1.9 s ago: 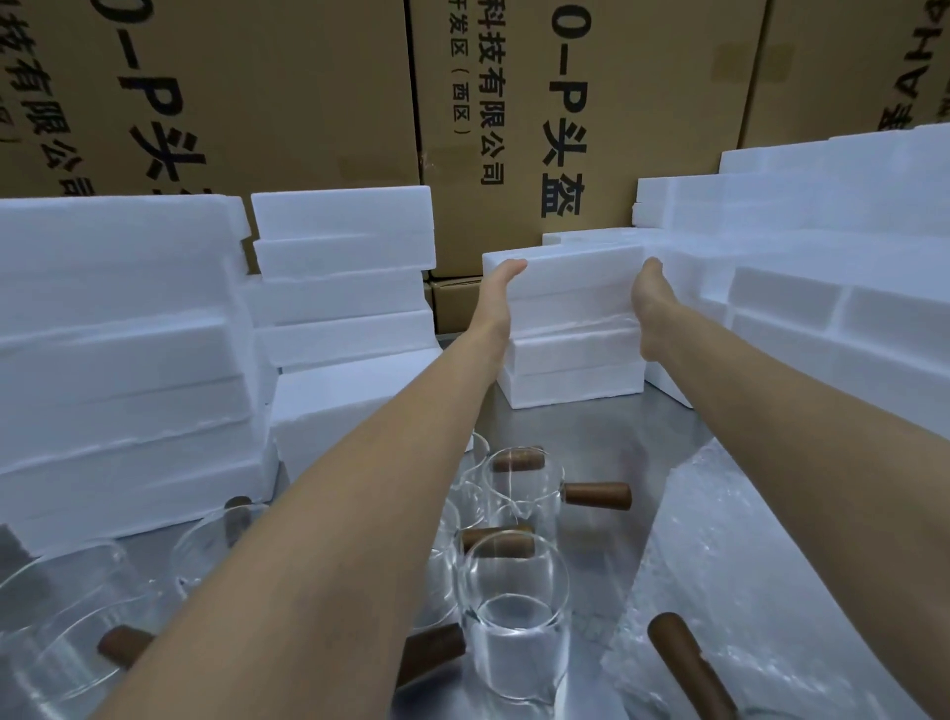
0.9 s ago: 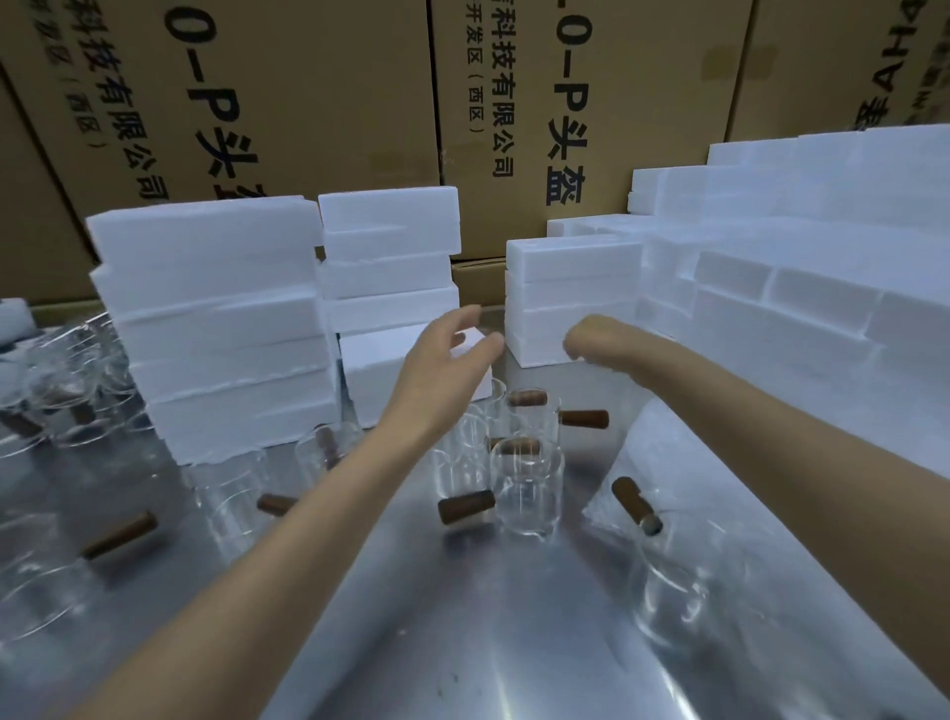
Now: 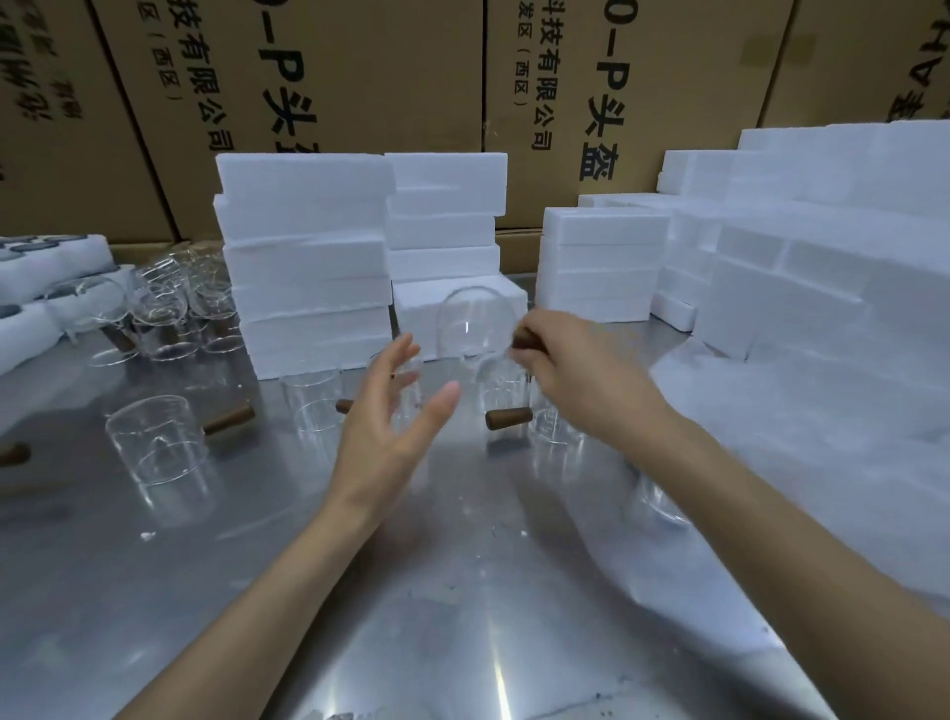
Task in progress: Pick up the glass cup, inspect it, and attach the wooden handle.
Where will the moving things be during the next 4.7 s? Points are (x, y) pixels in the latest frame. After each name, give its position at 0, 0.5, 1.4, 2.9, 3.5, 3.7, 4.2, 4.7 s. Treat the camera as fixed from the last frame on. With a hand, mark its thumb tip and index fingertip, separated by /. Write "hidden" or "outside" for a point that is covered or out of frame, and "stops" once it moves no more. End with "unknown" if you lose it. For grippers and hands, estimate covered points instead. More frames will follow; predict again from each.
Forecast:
clear glass cup with wooden handle: (477, 325) (442, 417) (456, 434) (436, 409) (460, 418) (466, 401) (436, 413) (447, 412)
left hand: (463, 387)/(422, 332) (490, 432)/(464, 390) (437, 459)/(468, 399) (487, 402)/(468, 376) (440, 426)/(460, 373) (463, 454)/(467, 356) (464, 383)/(442, 383) (480, 429)/(451, 390)
right hand: (512, 339)/(518, 353) (484, 428)/(481, 424) (489, 441)/(502, 456) (481, 405)/(487, 455) (505, 410)/(509, 451) (511, 404)/(513, 446) (478, 410)/(466, 455) (479, 416)/(489, 442)

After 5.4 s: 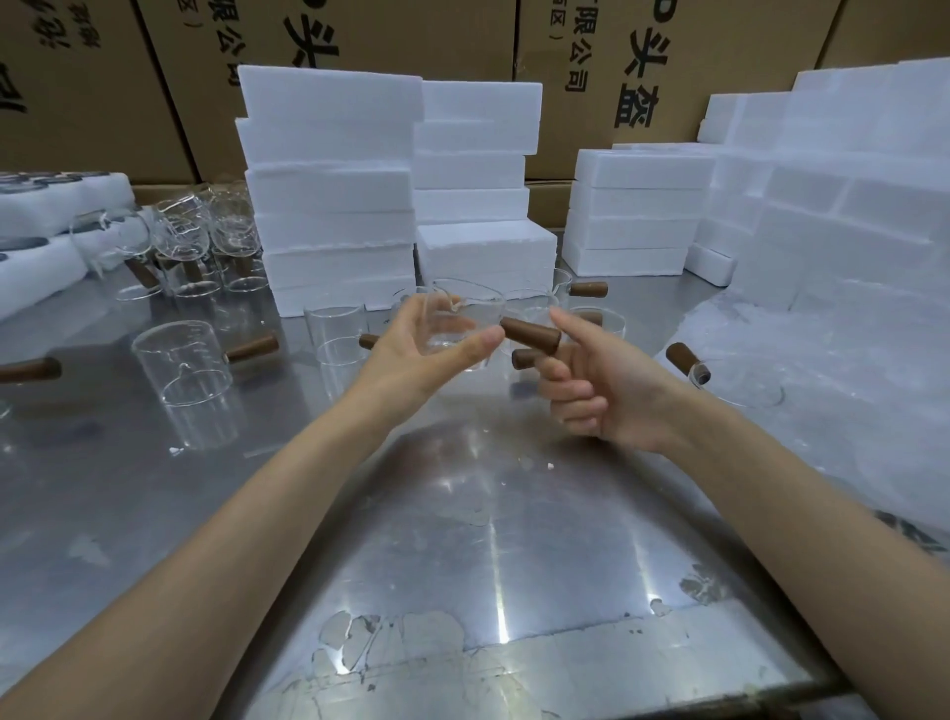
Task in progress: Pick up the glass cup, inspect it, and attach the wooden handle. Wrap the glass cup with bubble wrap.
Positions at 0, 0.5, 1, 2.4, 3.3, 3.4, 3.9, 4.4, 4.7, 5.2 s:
clear glass cup with wooden handle: (465, 324) (481, 318) (479, 323) (493, 311) (484, 313) (479, 318) (497, 387) (512, 399) stops
bubble wrap bag: hidden hidden hidden hidden hidden hidden hidden hidden (808, 355) (793, 326)
left hand: (504, 332)/(468, 304) (522, 384)/(468, 264) (491, 355)/(466, 278) (514, 343)/(491, 279) (485, 296)/(482, 287) (487, 301)/(474, 284) (511, 401)/(495, 333) (519, 413)/(518, 348) (493, 364)/(506, 342) (489, 358)/(507, 340)
right hand: (542, 303)/(558, 370) (544, 306)/(528, 327) (512, 321)/(517, 305) (539, 303)/(501, 311) (518, 324)/(480, 323) (529, 303)/(497, 310) (546, 333)/(538, 348) (548, 321)/(541, 325) (666, 290)/(673, 278) (719, 257)/(720, 255)

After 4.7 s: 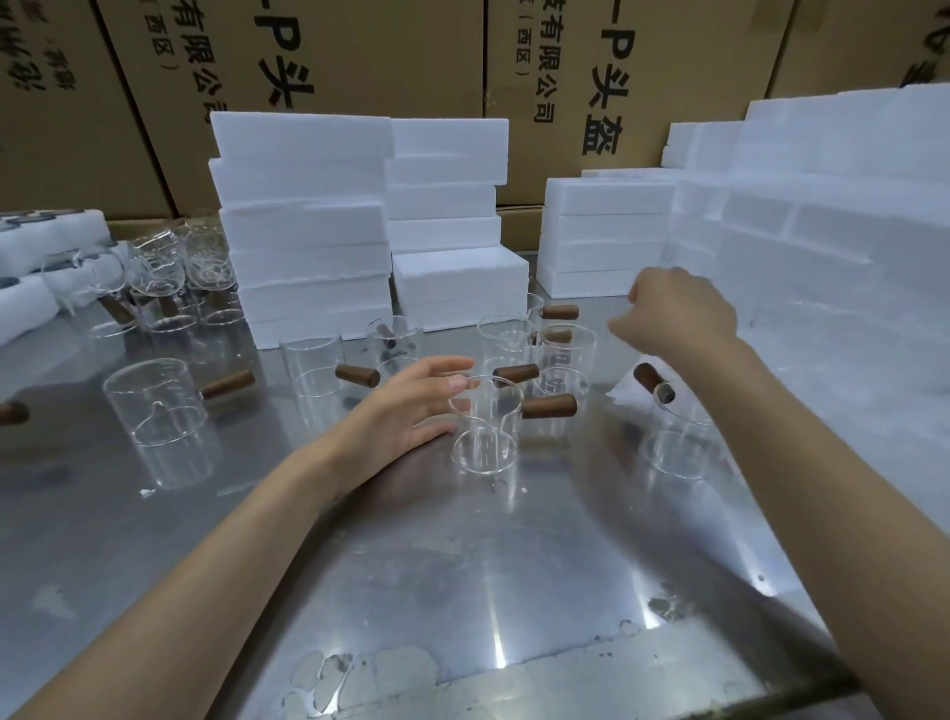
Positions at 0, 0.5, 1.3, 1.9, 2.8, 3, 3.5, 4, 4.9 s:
bubble wrap bag: (764, 371) (750, 344) (899, 275) (779, 275) (411, 317) (396, 298) (457, 320) (488, 338) (491, 327)
left hand: (463, 392)/(478, 369) (459, 387)/(479, 367) (454, 386)/(480, 371) (455, 386)/(480, 370) (381, 293)/(373, 344) (380, 282)/(365, 303) (379, 365)/(406, 332) (465, 358)/(445, 341) (468, 344)/(453, 347)
right hand: (631, 313)/(637, 300) (678, 280)/(680, 277) (838, 226)/(830, 192) (794, 198)/(745, 167) (557, 253)/(531, 279) (488, 291)/(522, 292) (470, 328)/(470, 324) (499, 297)/(517, 326) (505, 282)/(523, 343)

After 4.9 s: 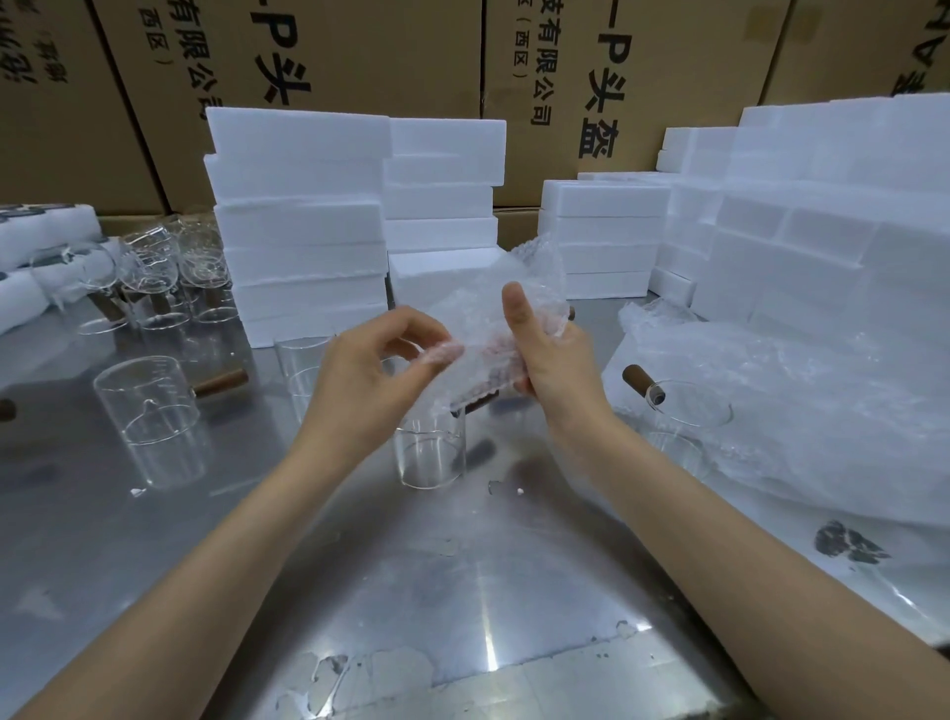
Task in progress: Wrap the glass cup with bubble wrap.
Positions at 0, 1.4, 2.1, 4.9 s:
clear glass cup with wooden handle: (430, 444) (377, 403) (401, 364) (455, 362)
bubble wrap bag: (490, 327) (407, 364) (388, 304) (525, 381)
left hand: (466, 343)/(451, 346) (411, 357)/(430, 308) (352, 299)/(322, 258) (479, 408)/(442, 317)
right hand: (504, 281)/(521, 344) (433, 367)/(403, 378) (457, 331)/(440, 339) unknown

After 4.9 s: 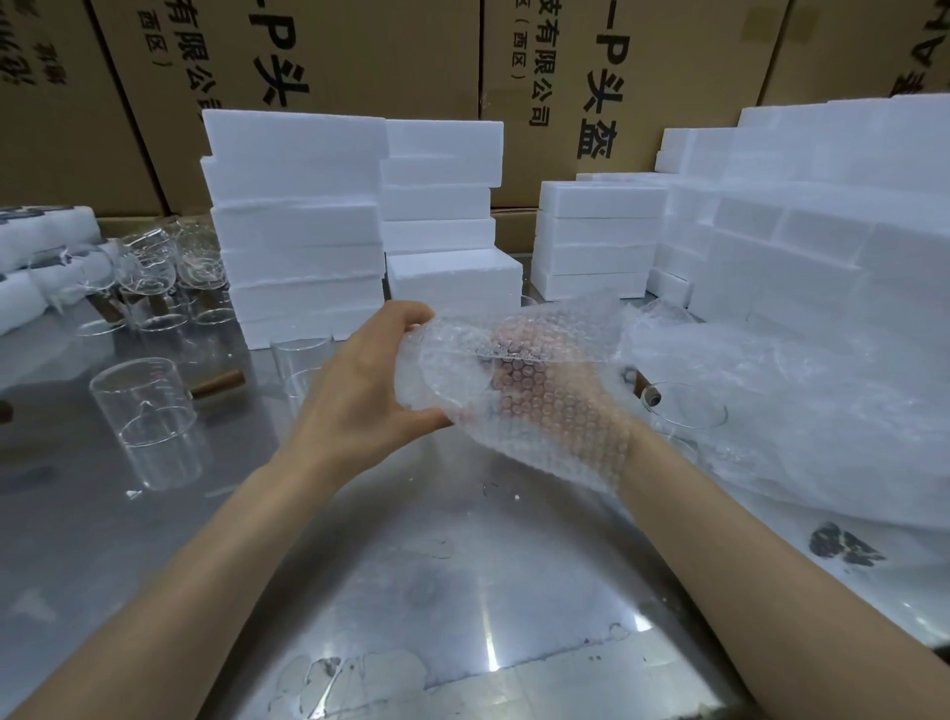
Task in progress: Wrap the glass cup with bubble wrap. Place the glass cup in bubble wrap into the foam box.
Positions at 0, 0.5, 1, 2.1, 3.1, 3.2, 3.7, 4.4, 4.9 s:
clear glass cup with wooden handle: (450, 364) (409, 350) (409, 341) (454, 418) (455, 423) (458, 425) (461, 428) (479, 444) (482, 439)
bubble wrap bag: (520, 383) (458, 340) (466, 273) (436, 391) (452, 415) (457, 419) (462, 425) (480, 444) (485, 439)
left hand: (473, 410)/(437, 320) (450, 368)/(398, 325) (446, 347)/(426, 327) (484, 395)/(496, 374) (453, 372)/(437, 379) (456, 377)/(442, 395) (473, 395)/(451, 425) (467, 382)/(486, 427) (410, 302)/(402, 305)

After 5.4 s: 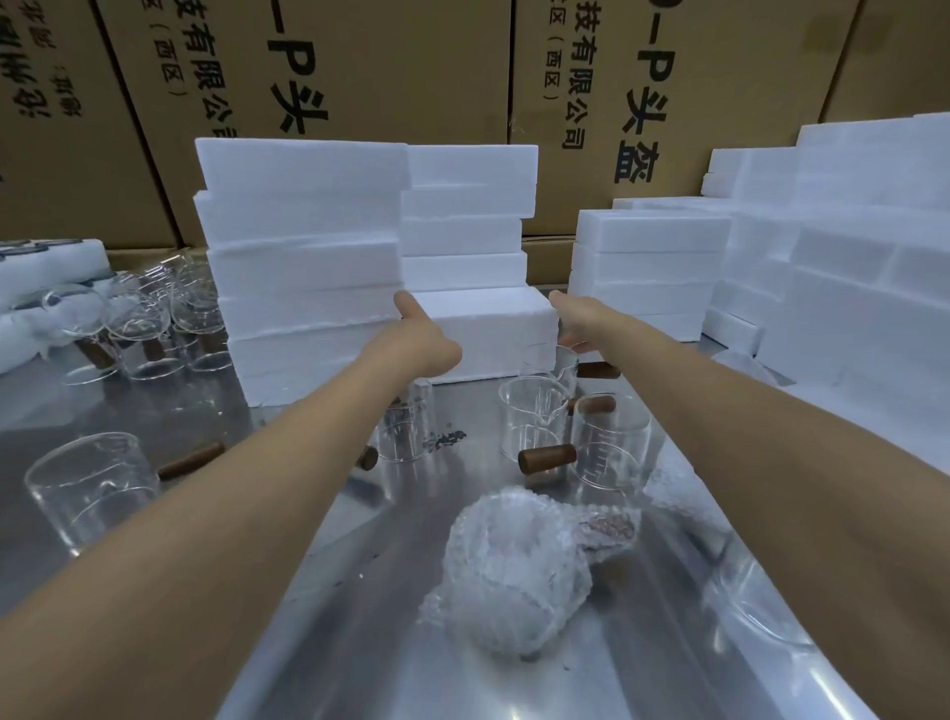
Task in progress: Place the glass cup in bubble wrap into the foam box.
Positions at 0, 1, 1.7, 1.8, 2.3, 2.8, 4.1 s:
clear glass cup with wooden handle: (515, 572) (515, 572) (515, 572) (515, 572) (515, 572) (515, 572) (341, 479)
bubble wrap bag: (520, 569) (520, 569) (520, 569) (520, 569) (520, 569) (520, 569) (343, 473)
white foam box lid: (482, 316) (505, 317) (523, 231) (502, 233) (324, 447) (384, 481) (197, 363)
white foam box base: (490, 359) (505, 363) (528, 287) (512, 293) (344, 559) (366, 606) (332, 669)
left hand: (436, 343)/(379, 294) (407, 331)/(376, 315) (483, 280)/(422, 234) (457, 276)/(378, 238) (230, 442)/(237, 445) (253, 440)/(285, 465) (170, 439)/(200, 392)
right hand: (544, 301)/(539, 322) (576, 308)/(574, 323) (615, 208)/(610, 240) (600, 209)/(600, 252) (429, 409)/(479, 451) (491, 444)/(519, 449) (303, 503)/(323, 413)

